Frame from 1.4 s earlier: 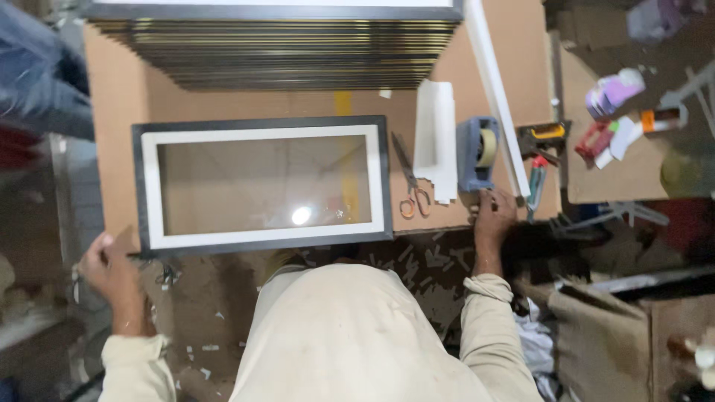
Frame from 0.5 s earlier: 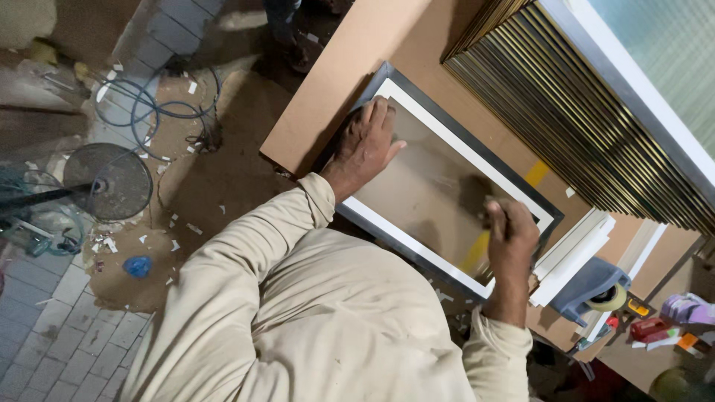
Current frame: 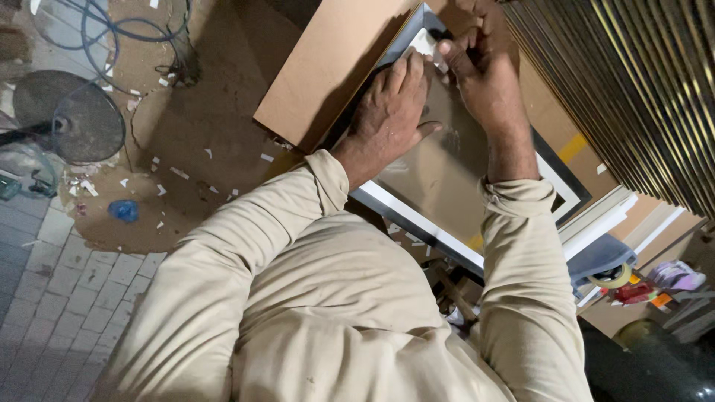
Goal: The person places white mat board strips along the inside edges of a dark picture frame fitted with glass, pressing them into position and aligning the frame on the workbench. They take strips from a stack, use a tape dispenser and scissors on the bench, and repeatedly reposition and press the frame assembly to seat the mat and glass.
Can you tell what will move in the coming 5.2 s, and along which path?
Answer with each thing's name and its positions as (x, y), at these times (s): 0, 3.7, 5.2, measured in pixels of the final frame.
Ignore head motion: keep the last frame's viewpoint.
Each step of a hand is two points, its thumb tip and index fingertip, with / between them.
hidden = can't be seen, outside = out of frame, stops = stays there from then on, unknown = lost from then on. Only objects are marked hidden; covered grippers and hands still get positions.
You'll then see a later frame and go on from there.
dark glazed picture frame with complete white mat: (458, 151) (456, 179) outside
left hand: (437, 128)/(418, 64) (357, 142)/(346, 127) outside
right hand: (442, 49)/(457, 27) (515, 271)/(532, 263) outside

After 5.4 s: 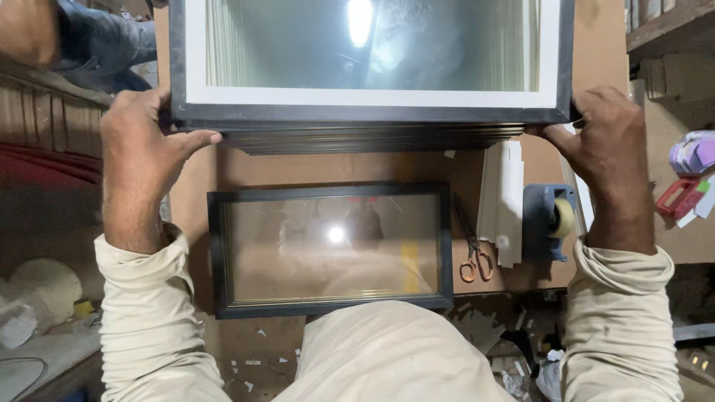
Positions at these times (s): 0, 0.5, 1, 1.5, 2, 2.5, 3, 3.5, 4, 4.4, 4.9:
dark glazed picture frame with complete white mat: (372, 36) (372, 52) stops
long white mat strip: hidden hidden hidden (596, 183) (510, 278) (345, 309) (334, 317) stops
long white mat strip: hidden hidden hidden hidden hidden hidden hidden hidden (587, 221) (596, 230) (357, 301)
left hand: (221, 138)/(183, 94) (219, 152)/(178, 132) (351, 297)/(322, 291) (366, 294)/(342, 281) (509, 387)/(531, 367) (241, 314)/(243, 306) (245, 335)/(239, 323) (224, 324)/(225, 323) (163, 328)/(180, 327) (230, 307)/(227, 303) (320, 329)/(321, 319)
right hand: (532, 129)/(559, 111) (540, 168)/(569, 133) (624, 290)/(644, 285) (607, 267)/(618, 268) outside/(563, 399) (441, 308)/(448, 306) (431, 327)/(440, 313) (494, 304)/(505, 299) (590, 268)/(606, 264) (629, 300)/(640, 301) (500, 304)/(502, 307)

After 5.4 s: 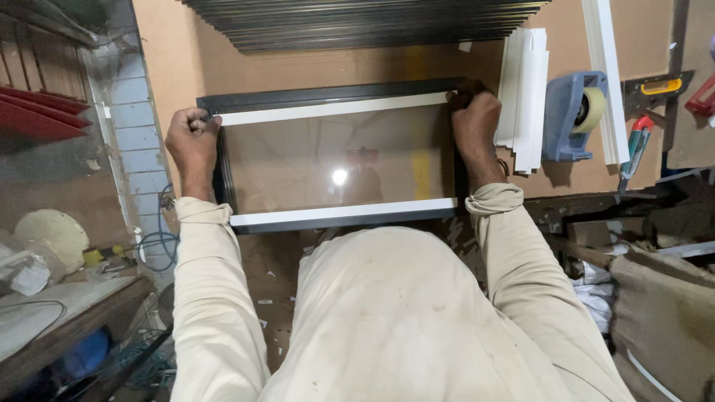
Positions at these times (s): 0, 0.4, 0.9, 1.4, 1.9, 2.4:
short white mat strip: hidden hidden hidden (564, 105) (448, 144) (453, 150)
left hand: (221, 112)/(205, 107) (212, 98)/(190, 99) (181, 150)/(189, 158) (218, 140)/(217, 140) (432, 170)/(433, 153) (446, 180)/(450, 150)
right hand: (449, 87)/(460, 85) (447, 81)/(465, 84) (523, 145)/(542, 148) (552, 151)/(555, 153) (457, 183)/(462, 178) (454, 192)/(472, 194)

